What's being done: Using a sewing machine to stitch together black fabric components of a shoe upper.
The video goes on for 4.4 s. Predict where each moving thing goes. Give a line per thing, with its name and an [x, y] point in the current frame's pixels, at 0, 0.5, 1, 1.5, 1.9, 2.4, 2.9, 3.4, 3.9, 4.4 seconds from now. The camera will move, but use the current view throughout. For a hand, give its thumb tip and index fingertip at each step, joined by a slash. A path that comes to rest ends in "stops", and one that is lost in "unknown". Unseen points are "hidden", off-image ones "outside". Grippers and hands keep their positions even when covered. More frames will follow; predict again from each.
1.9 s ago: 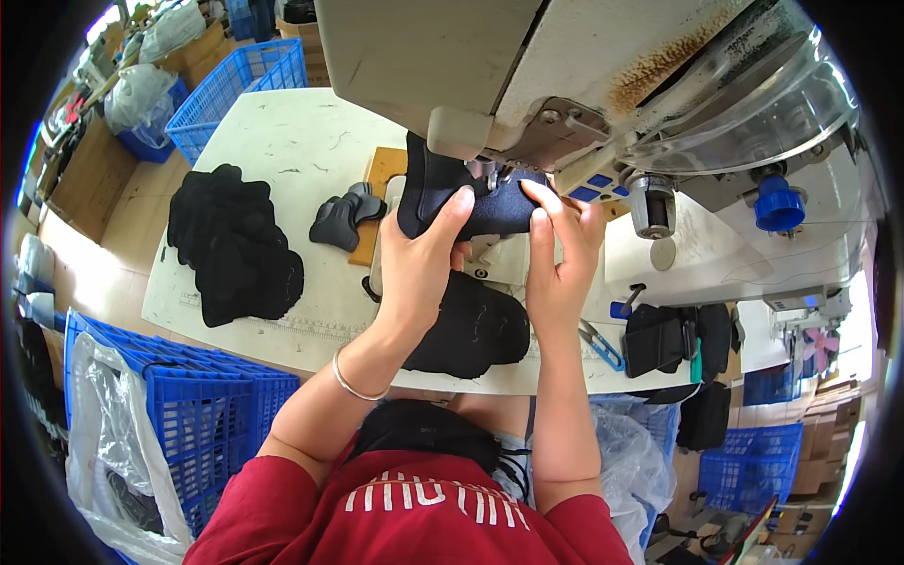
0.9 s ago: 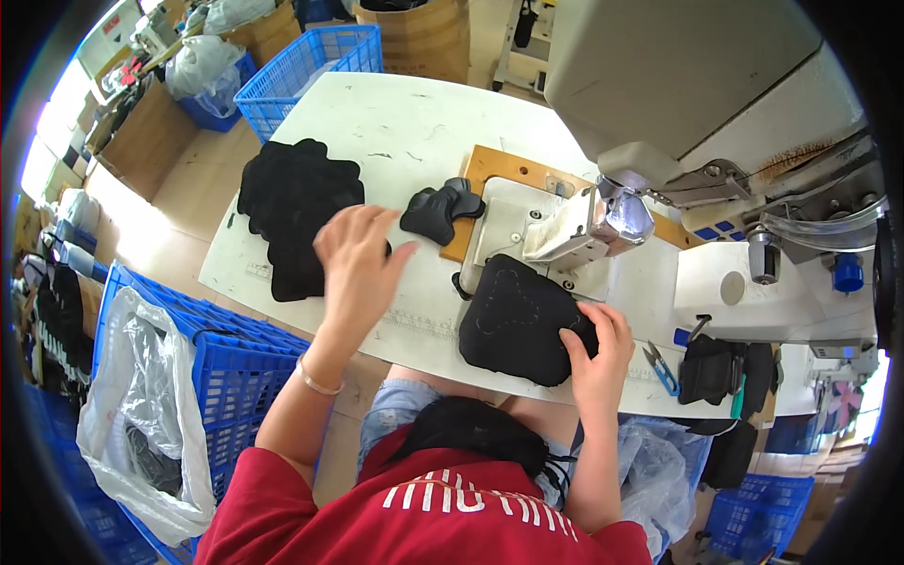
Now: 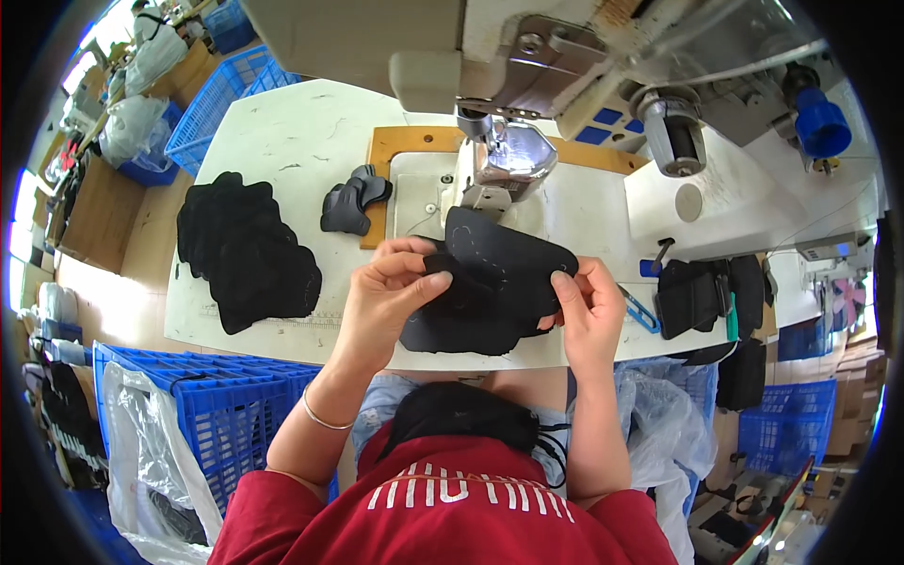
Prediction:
large black fabric panel with chalk marks: [508, 268] [516, 268] [513, 270] [512, 269] [509, 271] [504, 257] [484, 188] [476, 173] stops
small curved black overlay piece: [463, 281] [472, 285] [470, 284] [470, 283] [469, 287] [461, 268] [455, 178] [460, 155] [464, 157] [468, 157]
left hand: [441, 275]/[434, 269] [454, 268]/[456, 267] [450, 267]/[448, 269] [451, 272]/[445, 272] [450, 279]/[443, 272] [474, 275]/[476, 263] [469, 176]/[468, 169] [464, 154]/[468, 145] stops
right hand: [556, 272]/[555, 272] [510, 298]/[508, 291] [508, 304]/[505, 295] [508, 298]/[507, 286] [505, 294]/[507, 279] [506, 283]/[509, 265] [538, 231]/[560, 194] [509, 217]/[528, 175] [510, 213]/[527, 172] [514, 206]/[526, 171]

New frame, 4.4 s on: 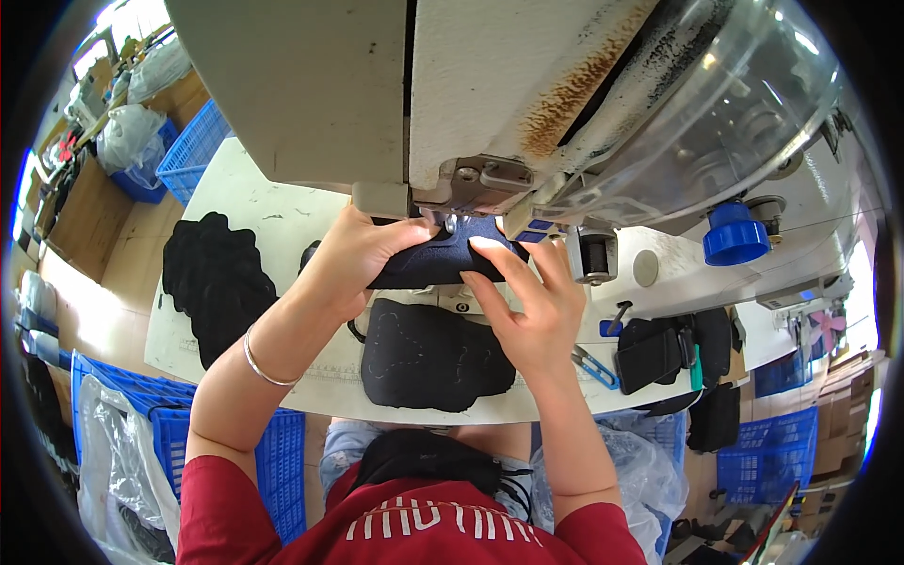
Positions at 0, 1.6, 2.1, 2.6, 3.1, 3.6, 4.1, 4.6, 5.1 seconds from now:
large black fabric panel with chalk marks: [441, 254] [435, 251] [434, 258] [431, 252] [431, 254] [435, 254] [434, 253] [433, 242] [433, 231]
small curved black overlay piece: [431, 234] [430, 263] [443, 266] [440, 261] [439, 261] [443, 261] [445, 259] [439, 242] [442, 236]
left hand: [427, 234]/[432, 218] [429, 233]/[433, 219] [438, 240]/[431, 232] [441, 257]/[439, 255] [409, 244]/[418, 270] [414, 254]/[419, 268] [416, 251]/[428, 272] [447, 258]/[445, 293] [439, 237]/[429, 263]
right hand: [472, 278]/[484, 248] [457, 269]/[456, 296] [485, 264]/[482, 283] [476, 289]/[466, 305] [477, 285]/[466, 299] [474, 288]/[467, 308] [482, 277]/[472, 291] [471, 268]/[463, 291] [457, 261]/[442, 279]

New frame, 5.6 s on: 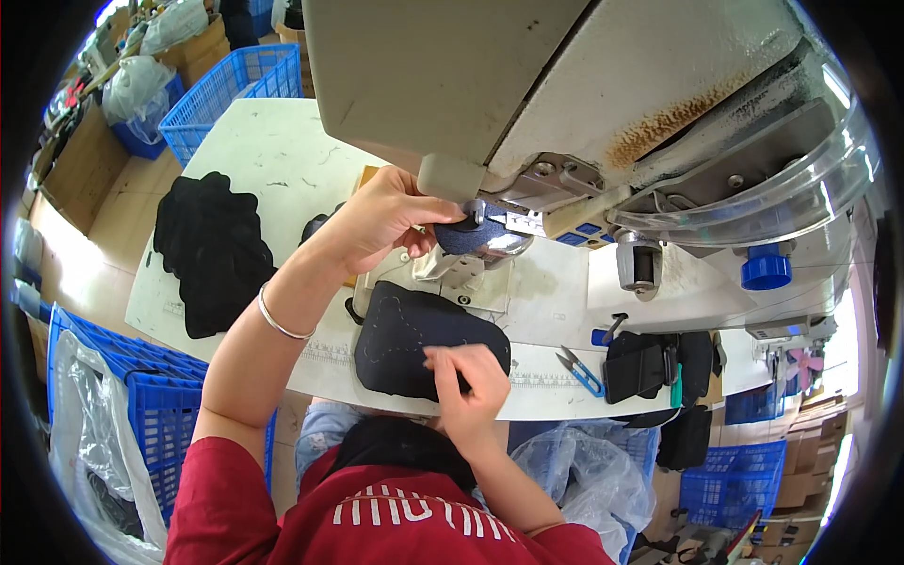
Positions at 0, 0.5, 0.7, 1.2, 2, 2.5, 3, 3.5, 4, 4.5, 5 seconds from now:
large black fabric panel with chalk marks: [460, 226] [452, 218] [444, 209] [422, 215] [421, 218] [415, 223] [420, 248] [423, 258] [430, 257] [433, 257] [428, 241]
small curved black overlay piece: [460, 219] [461, 218] [453, 209] [425, 208] [434, 214] [432, 213] [441, 242] [450, 251] [458, 252] [458, 252] [455, 235]
left hand: [457, 209]/[454, 216] [456, 206]/[454, 223] [452, 212]/[460, 221] [455, 225]/[458, 217] [408, 210]/[411, 219] [410, 228]/[419, 236] [427, 264]/[437, 254] [457, 275]/[457, 260] [463, 281]/[460, 261] [469, 278]/[467, 269] [463, 255]/[461, 249]
right hand: [439, 358]/[436, 354] [498, 382]/[495, 380] [503, 377]/[500, 374] [475, 311]/[487, 285] [476, 284]/[485, 235] [496, 280]/[499, 235] [523, 277]/[506, 237] [515, 296]/[516, 282] [490, 295]/[481, 304] [497, 290]/[490, 308] [490, 273]/[483, 288]

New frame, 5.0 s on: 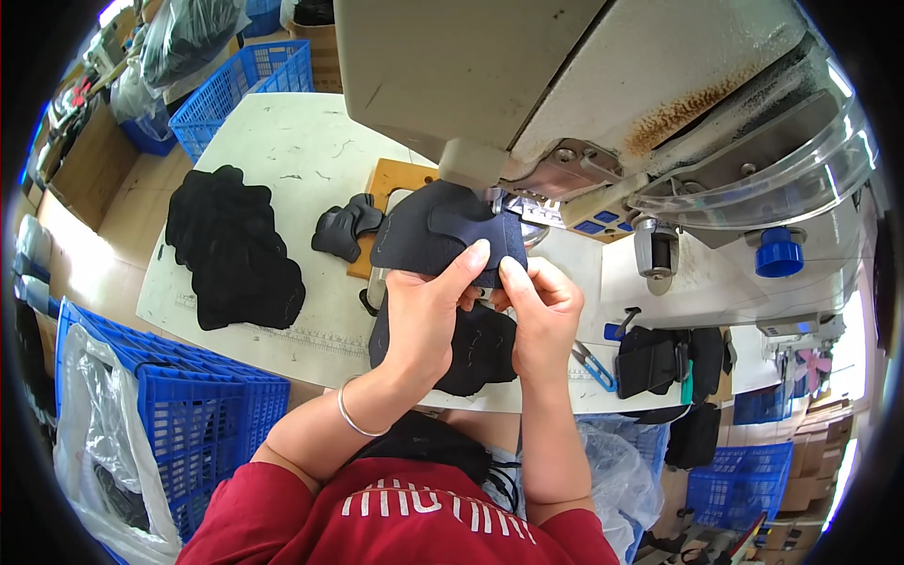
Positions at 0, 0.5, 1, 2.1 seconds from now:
large black fabric panel with chalk marks: [445, 233] [438, 208] [437, 198] [426, 213]
small curved black overlay piece: [472, 227] [462, 202] [462, 191] [443, 194]
left hand: [480, 247]/[477, 241] [475, 221]/[480, 210] [473, 202]/[485, 210] [470, 216]/[475, 208]
right hand: [506, 265]/[499, 280] [501, 245]/[490, 264] [499, 290]/[491, 302] [486, 343]/[480, 347]

